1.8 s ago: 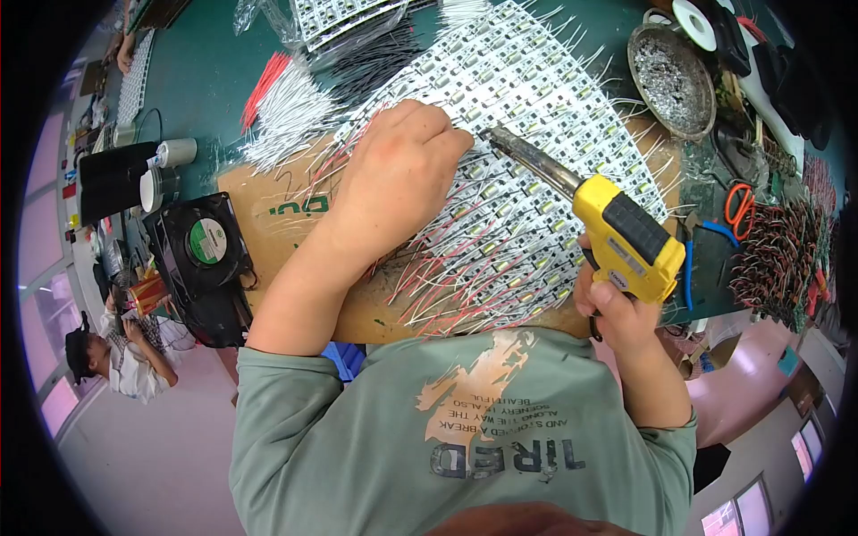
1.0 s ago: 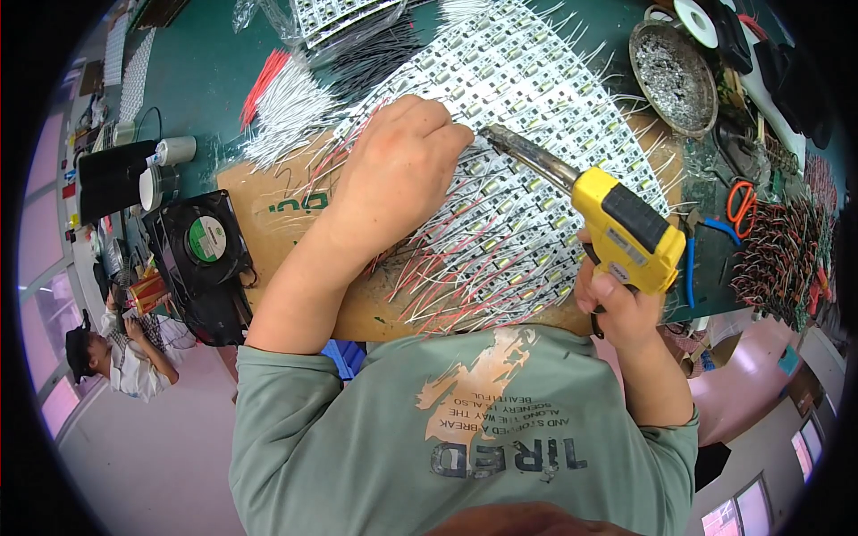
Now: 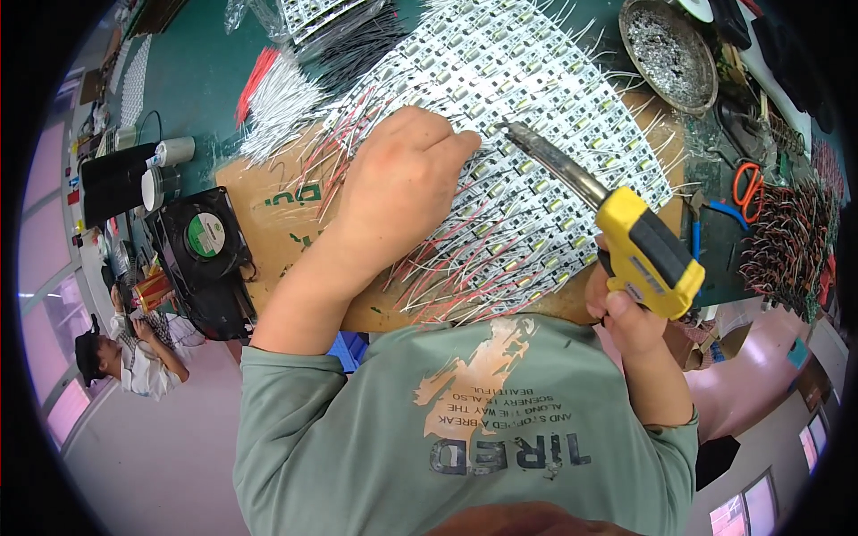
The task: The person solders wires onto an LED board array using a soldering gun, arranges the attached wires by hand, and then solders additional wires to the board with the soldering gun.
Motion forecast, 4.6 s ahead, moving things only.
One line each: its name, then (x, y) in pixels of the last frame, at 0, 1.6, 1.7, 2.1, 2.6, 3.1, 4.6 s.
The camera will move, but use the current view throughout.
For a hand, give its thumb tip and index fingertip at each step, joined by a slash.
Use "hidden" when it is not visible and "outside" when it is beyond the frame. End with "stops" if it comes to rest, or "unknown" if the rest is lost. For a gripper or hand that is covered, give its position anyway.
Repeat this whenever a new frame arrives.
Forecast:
yellow soldering gun: (627, 225) (628, 216) (630, 216) (638, 228) (632, 237) (623, 239) (786, 254)
left hand: (460, 154)/(474, 144) (456, 152)/(468, 144) (456, 152)/(468, 144) (443, 160)/(456, 151) (467, 175)/(486, 166) (471, 171)/(484, 161) (468, 169)/(481, 158)
right hand: (601, 298)/(598, 236) (609, 288)/(598, 233) (612, 289)/(600, 233) (622, 299)/(609, 239) (609, 310)/(604, 261) (603, 308)/(601, 259) (736, 267)/(730, 206)

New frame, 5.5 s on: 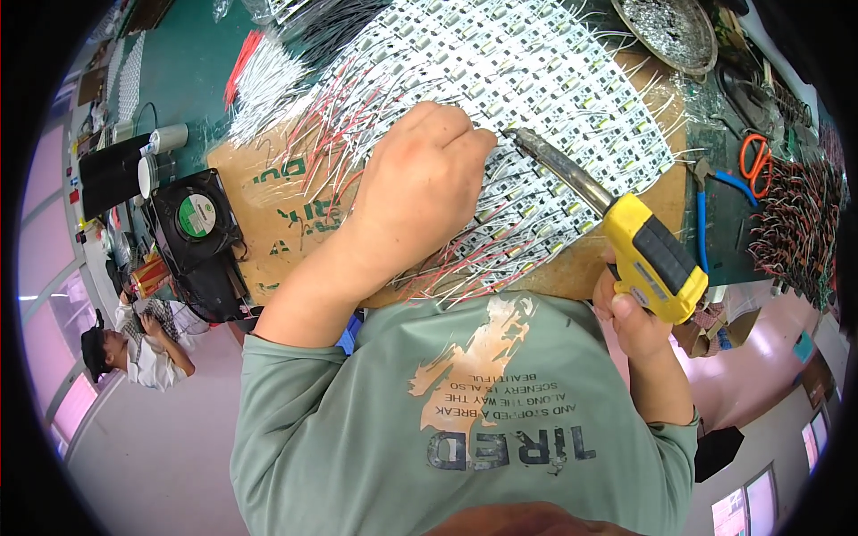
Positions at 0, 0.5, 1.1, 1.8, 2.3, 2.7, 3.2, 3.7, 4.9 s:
yellow soldering gun: (634, 229) (633, 229) (654, 239) (648, 251) (641, 248) (657, 253) (659, 263) (643, 273) (767, 247)
left hand: (472, 153)/(487, 143) (473, 153)/(487, 142) (473, 155)/(486, 143) (486, 173)/(505, 165) (488, 172)/(504, 163) (488, 173)/(504, 164) (493, 176)/(510, 166) (497, 187)/(517, 179) (500, 187)/(519, 176)
right hand: (606, 300)/(602, 269) (609, 299)/(607, 252) (629, 310)/(619, 243) (619, 320)/(615, 263) (612, 316)/(611, 273) (627, 324)/(618, 260) (631, 330)/(623, 266) (614, 333)/(612, 287) (722, 298)/(717, 217)

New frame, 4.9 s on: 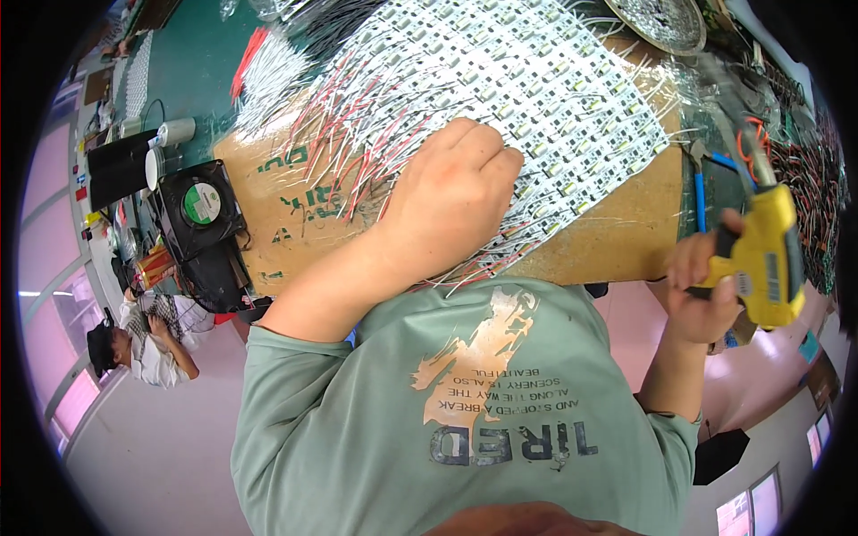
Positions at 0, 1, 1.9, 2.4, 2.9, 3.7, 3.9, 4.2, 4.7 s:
yellow soldering gun: (770, 225) (734, 174) (710, 173) (691, 175) (660, 271) (646, 268) (647, 269) (660, 276) (664, 288)
small bunch of white wires: hidden hidden (592, 255) (605, 257) (580, 223) (538, 173) (536, 173) (538, 173) (542, 180)
left hand: (497, 172)/(515, 160) (267, 73)/(263, 77) (547, 246)/(573, 238) (556, 252)/(589, 241) (512, 188)/(528, 181) stops
right hand: (726, 278)/(717, 199) (698, 226)/(689, 167) (661, 216)/(660, 158) (633, 226)/(640, 162) (631, 340)/(626, 294) (616, 326)/(620, 286) (614, 327)/(619, 290) (631, 333)/(627, 294) (640, 346)/(630, 279)

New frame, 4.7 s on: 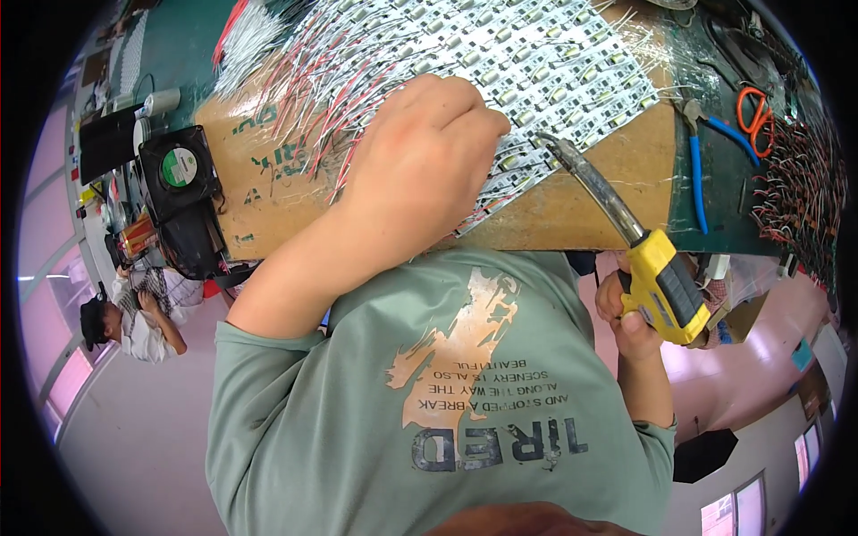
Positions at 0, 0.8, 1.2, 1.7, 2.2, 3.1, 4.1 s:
yellow soldering gun: (654, 261) (647, 261) (644, 261) (659, 273) (659, 295) (643, 285) (679, 277)
small bunch of white wires: (511, 130) (527, 145) (527, 144) (526, 145) (538, 173) (540, 169) hidden
left hand: (484, 139)/(498, 130) (500, 160)/(515, 153) (502, 158)/(515, 150) (501, 158)/(512, 151) (507, 176)/(527, 168) (509, 176)/(530, 169) (511, 183)/(526, 173)
right hand: (625, 323)/(616, 251) (615, 321)/(610, 268) (613, 319)/(609, 269) (626, 334)/(615, 267) (625, 350)/(620, 279) (608, 330)/(609, 306) (643, 334)/(636, 261)

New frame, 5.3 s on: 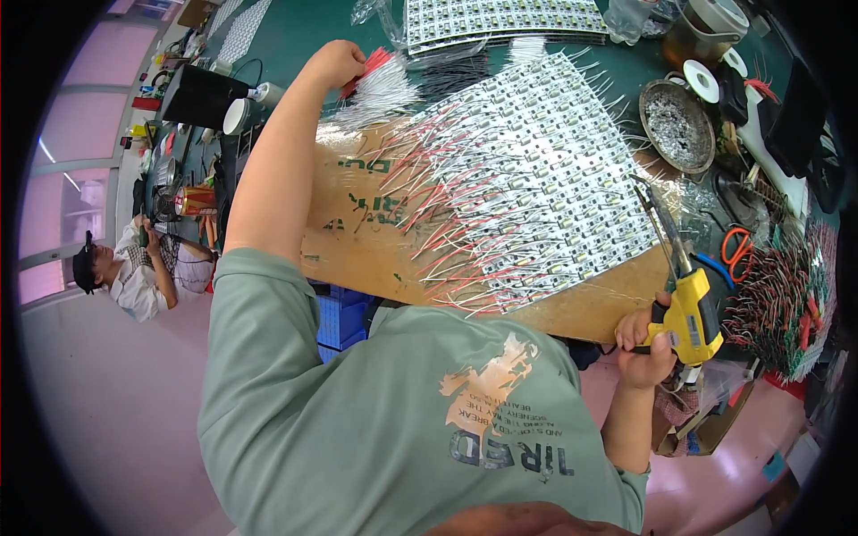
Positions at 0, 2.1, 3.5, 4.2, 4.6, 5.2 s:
yellow soldering gun: (689, 295) (687, 295) (632, 380) (625, 373) (629, 377) (639, 367)
small bunch of red wires: (369, 63) (359, 59) (571, 285) stops
left hand: (365, 72)/(361, 67) (354, 62)/(349, 60) (546, 287)/(565, 283) stops
right hand: (660, 337)/(658, 289) (657, 339)/(655, 289) (600, 415)/(605, 378) (596, 406)/(596, 379) (597, 409)/(599, 377) (606, 403)/(610, 363)

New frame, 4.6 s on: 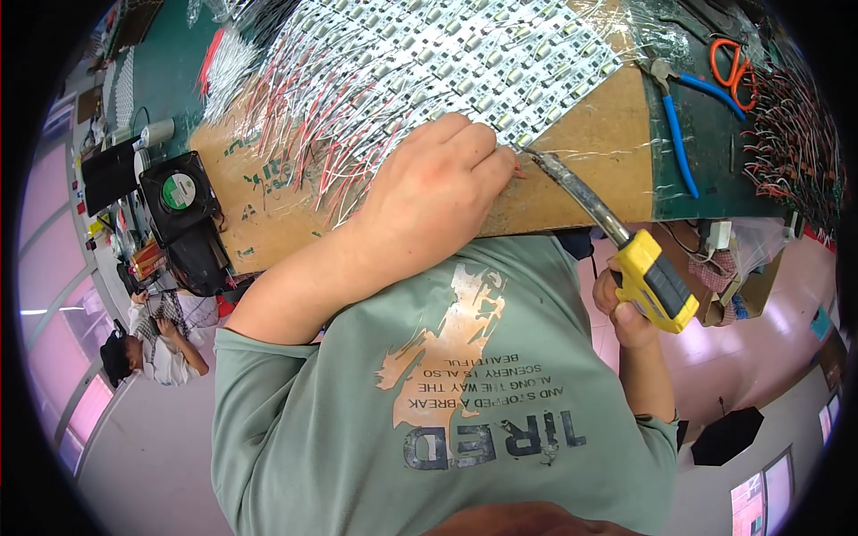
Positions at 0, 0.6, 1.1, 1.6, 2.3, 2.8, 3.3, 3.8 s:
yellow soldering gun: (643, 259) (651, 246) (622, 225) (619, 220) (642, 219) (628, 187) (615, 200) (614, 197)
small bunch of red wires: (516, 172) (515, 167) (476, 135) (480, 131) (480, 136) (454, 109) stops
left hand: (481, 176)/(505, 162) (480, 170)/(502, 156) (449, 141)/(473, 128) (454, 141)/(473, 125) (454, 142)/(473, 128) (431, 118)/(446, 102) stops
right hand: (613, 310)/(606, 266) (619, 303)/(613, 247) (592, 282)/(588, 258) (590, 278)/(586, 245) (611, 286)/(596, 215) (596, 276)/(594, 208) (584, 267)/(583, 245) (584, 266)/(585, 221)

